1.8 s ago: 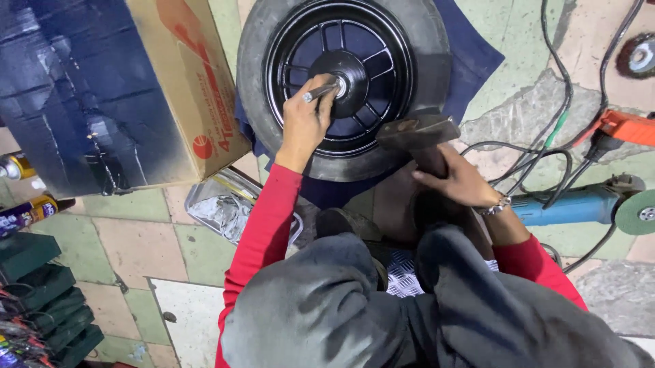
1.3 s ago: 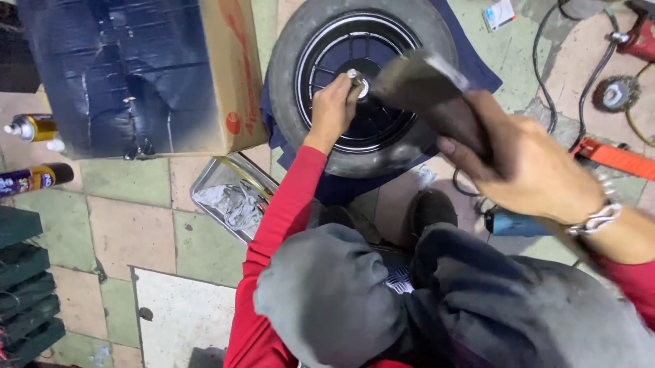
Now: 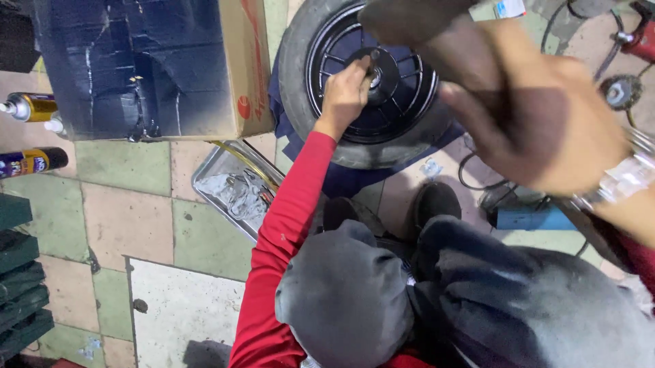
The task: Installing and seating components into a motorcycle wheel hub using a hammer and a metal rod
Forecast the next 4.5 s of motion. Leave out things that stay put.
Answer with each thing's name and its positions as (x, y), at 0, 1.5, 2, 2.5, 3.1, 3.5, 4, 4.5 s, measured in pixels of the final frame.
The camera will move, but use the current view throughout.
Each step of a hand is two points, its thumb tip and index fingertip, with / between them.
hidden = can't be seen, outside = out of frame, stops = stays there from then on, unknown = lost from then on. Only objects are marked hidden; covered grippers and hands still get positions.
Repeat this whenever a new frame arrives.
wooden-handled hammer: (461, 56) (505, 30) (472, 77) (472, 94) (429, 75) (483, 51) (466, 70) (430, 63)
metal rod: (372, 61) (371, 66) (351, 55) (359, 57) (368, 61) (373, 64) (375, 58) (371, 68)
left hand: (367, 77)/(370, 56) (370, 78)/(371, 66) (367, 71)/(362, 69) (368, 74)/(373, 67) (364, 76)/(360, 80) (367, 78)/(372, 57) (373, 73)/(367, 71) (370, 78)/(373, 65)
right hand: (453, 97)/(476, 34) (472, 74)/outside (462, 115)/(501, 90) (461, 126)/(496, 119) (428, 111)/(455, 96) (447, 93)/(475, 35) (452, 110)/(495, 91) (430, 106)/(454, 77)

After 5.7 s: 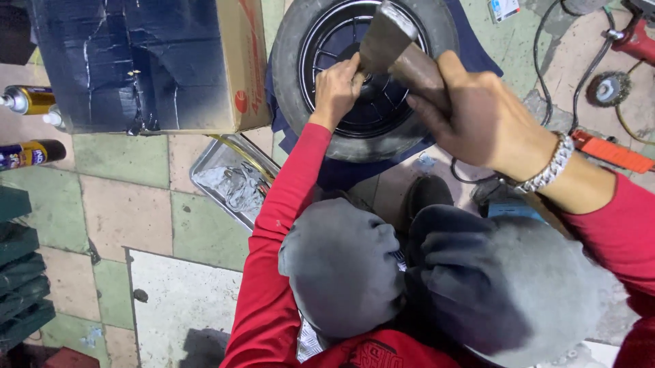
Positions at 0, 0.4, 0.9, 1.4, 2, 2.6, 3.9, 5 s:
wooden-handled hammer: (413, 67) (417, 63) (419, 72) (406, 72) (405, 72) (445, 63) (488, 103) (488, 103)
metal rod: hidden hidden (359, 66) hidden hidden (356, 58) (464, 86) (464, 86)
left hand: (355, 76)/(360, 56) (362, 72)/(359, 60) (358, 75)/(354, 72) (361, 74)/(359, 63) (352, 70)/(358, 61) (362, 71)/(352, 72) (395, 178)/(397, 173) (321, 113)/(321, 110)
right hand: (414, 106)/(444, 87) (412, 94)/(437, 65) (415, 107)/(441, 93) (407, 104)/(434, 75) (411, 106)/(431, 96) (433, 100)/(465, 77) (384, 143)/(386, 125) (352, 188)/(347, 175)

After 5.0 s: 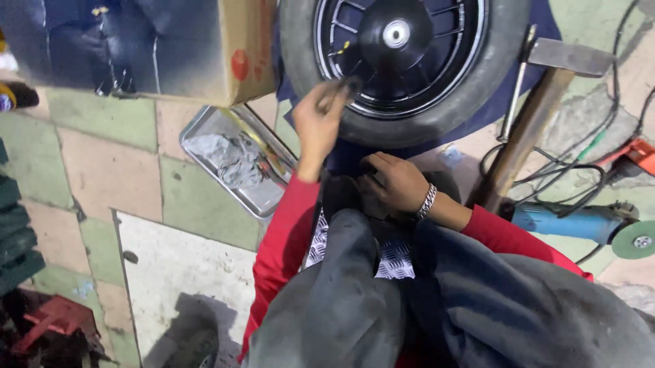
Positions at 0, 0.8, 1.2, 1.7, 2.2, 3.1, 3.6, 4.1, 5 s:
black motorcycle wheel with tire: (400, 36) (400, 36) (400, 36) (400, 36) (400, 36) (400, 36) (394, 38) outside (394, 56)
black rubber seal ring: (351, 87) (399, 31) (395, 30) (398, 30) (398, 34) (401, 30) (392, 44) hidden hidden
left hand: (343, 89)/(343, 85) (406, 27)/(392, 24) (399, 33)/(390, 20) (395, 40)/(390, 24) (398, 29)/(391, 25) (399, 37)/(393, 22) (302, 83)/(292, 83) (199, 35)/(233, 0) (308, 84)/(282, 70)
right hand: (367, 179)/(363, 164) (552, 111)/(574, 96) (442, 64)/(455, 39) (401, 34)/(408, 27) (399, 32)/(405, 27) (407, 39)/(413, 22) outside/(527, 1) outside outside

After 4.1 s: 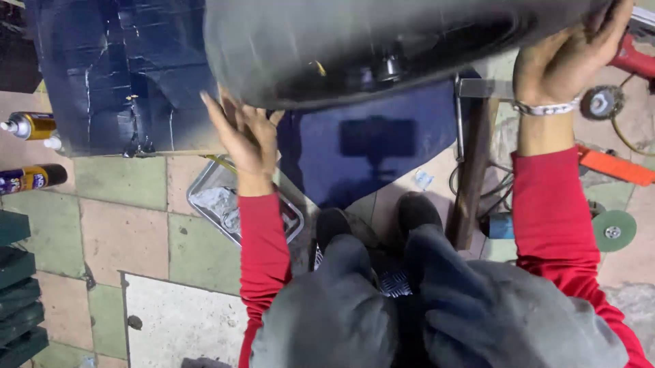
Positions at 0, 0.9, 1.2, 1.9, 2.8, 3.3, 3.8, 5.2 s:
black motorcycle wheel with tire: (399, 43) (359, 105) stops
small white and blue bearing box: (497, 25) (497, 25) (481, 23) (376, 146) (371, 154) (369, 155) (383, 149) hidden
left hand: (204, 97)/(227, 74) (291, 132)/(269, 123) (320, 134)/(311, 126) (374, 152)/(370, 144) (371, 162)/(365, 152) (356, 155)/(364, 145) (370, 147)/(372, 139) (372, 153)/(362, 134)
right hand: (624, 3)/outside (492, 42)/(515, 17) (472, 29)/(483, 27) (372, 168)/(373, 131) (375, 174)/(369, 143) (377, 174)/(370, 140) (366, 172)/(374, 127) (378, 153)/(376, 137)

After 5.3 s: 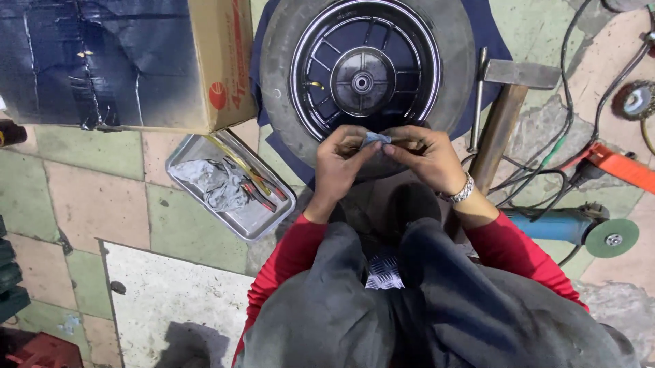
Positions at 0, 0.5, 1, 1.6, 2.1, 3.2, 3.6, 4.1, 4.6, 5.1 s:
bluish plastic wrapper: (376, 140) (375, 156) (416, 148) (412, 141) (406, 145) (421, 138) (407, 145) (382, 131) hidden hidden
steel ball bearing: hidden hidden hidden hidden hidden hidden hidden (384, 135) (353, 103) (365, 80)
left hand: (382, 145)/(371, 130) (379, 153)/(375, 140) (413, 138)/(413, 137) (407, 134)/(408, 131) (410, 137)/(408, 132) (424, 160)/(424, 152) (405, 144)/(401, 144) (377, 131)/(378, 128) (347, 108)/(342, 109) (371, 87)/(364, 67)
right hand: (381, 151)/(379, 135) (382, 155)/(384, 144) (423, 157)/(428, 132) (519, 52)/(592, 24) (410, 139)/(410, 132) (431, 101)/(421, 107) (410, 119)/(407, 118) (394, 132)/(395, 137) (535, 46)/(584, 25) (520, 114)/(545, 105)

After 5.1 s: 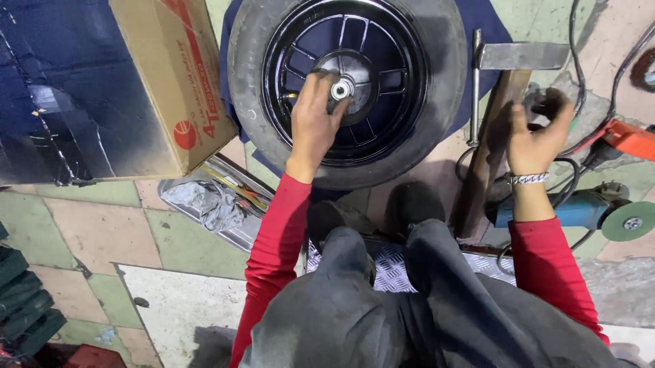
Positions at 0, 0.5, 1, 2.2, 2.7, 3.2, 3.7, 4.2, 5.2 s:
wooden-handled hammer: (504, 110) (504, 104) (507, 132) (364, 126) (372, 125) (367, 123) (361, 123) (362, 117) (365, 117)
left hand: (349, 96)/(337, 77) (353, 98)/(339, 87) (324, 109)/(305, 92) (277, 142)/(266, 131) (278, 144)/(268, 133) (279, 142)/(268, 133) (281, 144)/(269, 132) stops
right hand: (520, 103)/(548, 91) (487, 97)/(517, 89) (483, 126)/(491, 120) (359, 131)/(377, 104) (366, 132)/(385, 98) (368, 126)/(385, 89) (357, 129)/(379, 104) (364, 125)/(385, 98) (377, 129)/(393, 108)

